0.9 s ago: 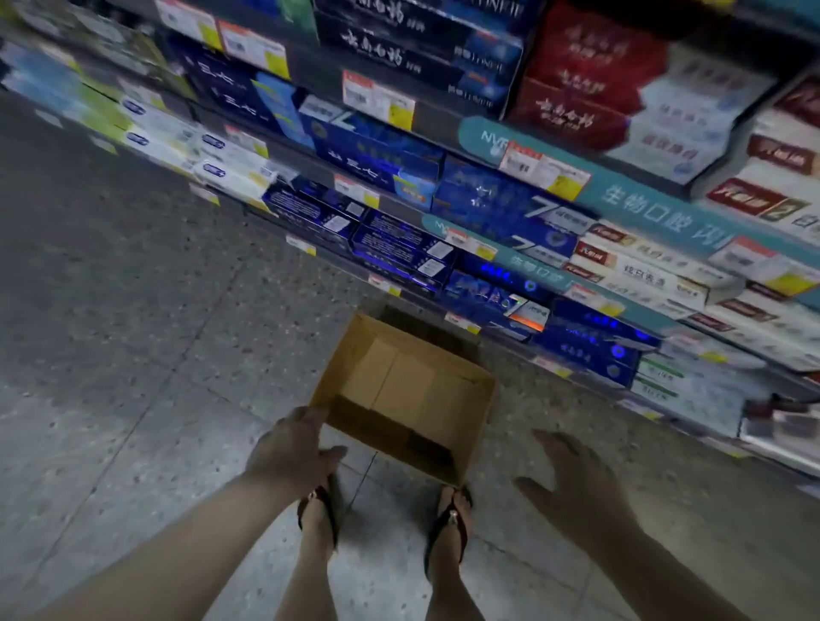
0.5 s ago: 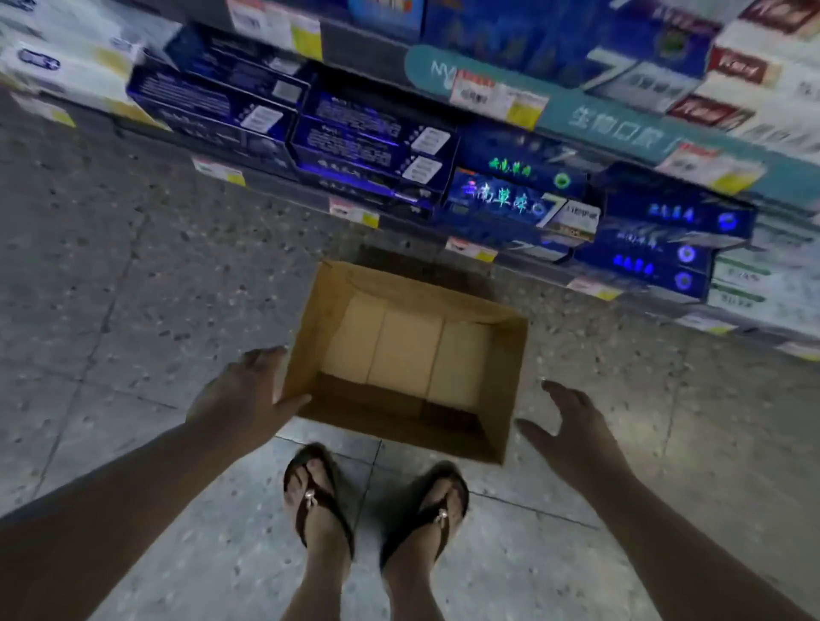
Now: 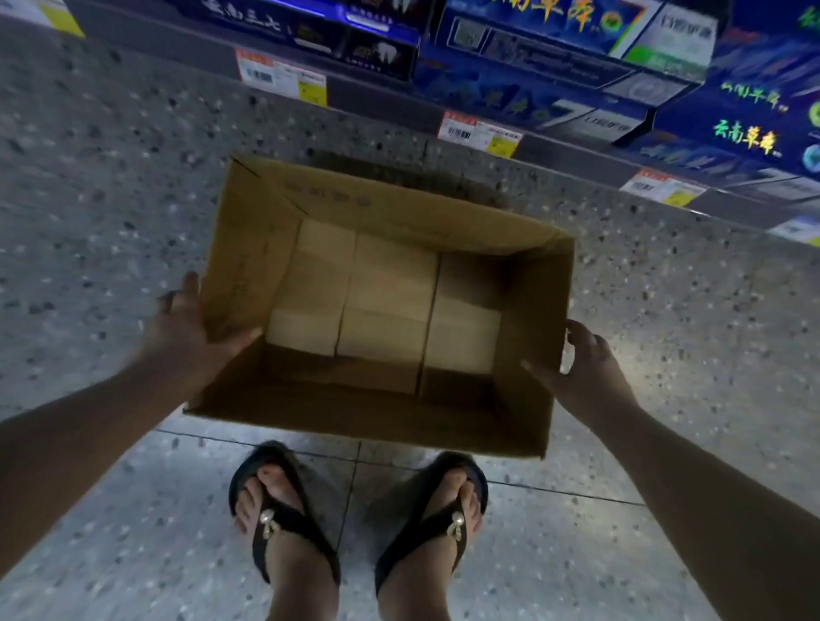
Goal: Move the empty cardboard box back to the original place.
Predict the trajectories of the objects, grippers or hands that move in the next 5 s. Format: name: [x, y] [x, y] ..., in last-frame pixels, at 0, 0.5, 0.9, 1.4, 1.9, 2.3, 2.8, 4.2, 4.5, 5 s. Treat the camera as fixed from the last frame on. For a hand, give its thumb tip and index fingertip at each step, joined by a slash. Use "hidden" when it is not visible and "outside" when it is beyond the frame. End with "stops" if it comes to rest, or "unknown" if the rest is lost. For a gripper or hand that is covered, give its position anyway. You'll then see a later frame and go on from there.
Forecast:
empty open cardboard box: [384, 311] [378, 313] [247, 434] hidden hidden hidden hidden hidden hidden hidden
left hand: [262, 332]/[202, 274] [316, 350]/[238, 313] outside unknown
right hand: [520, 362]/[563, 322] [516, 356]/[559, 326] [643, 423]/[758, 305] unknown

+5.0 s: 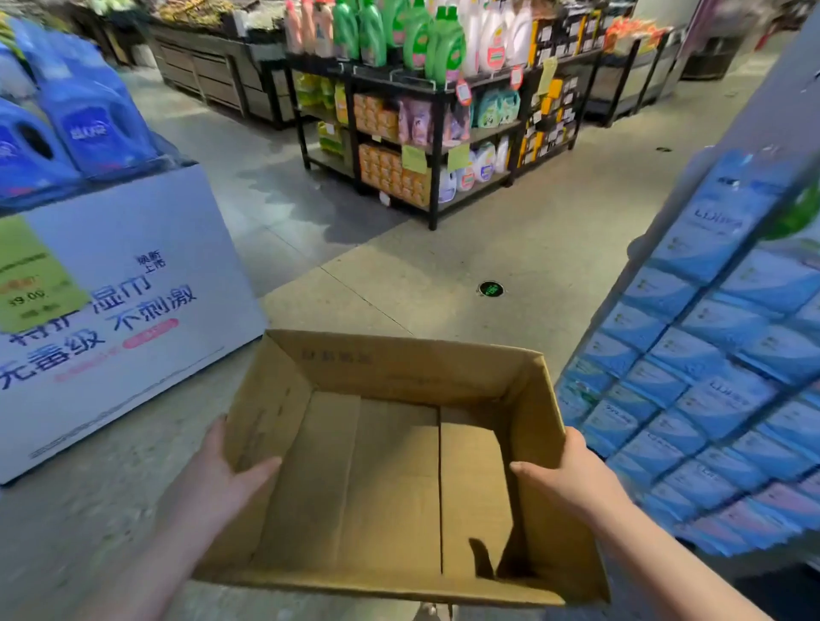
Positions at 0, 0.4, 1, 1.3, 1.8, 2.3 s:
empty open cardboard box: [400, 471] [407, 364] [427, 356] [424, 390] [430, 420] [428, 424]
left hand: [286, 451]/[225, 408] [340, 335]/[306, 315] [386, 334]/[375, 322] [390, 366]/[386, 357] [400, 400]/[394, 390] [396, 408]/[394, 387]
right hand: [510, 460]/[561, 425] [480, 373]/[518, 366] [472, 373]/[499, 381] [459, 416]/[479, 421] [458, 450]/[478, 455] [448, 449]/[469, 447]

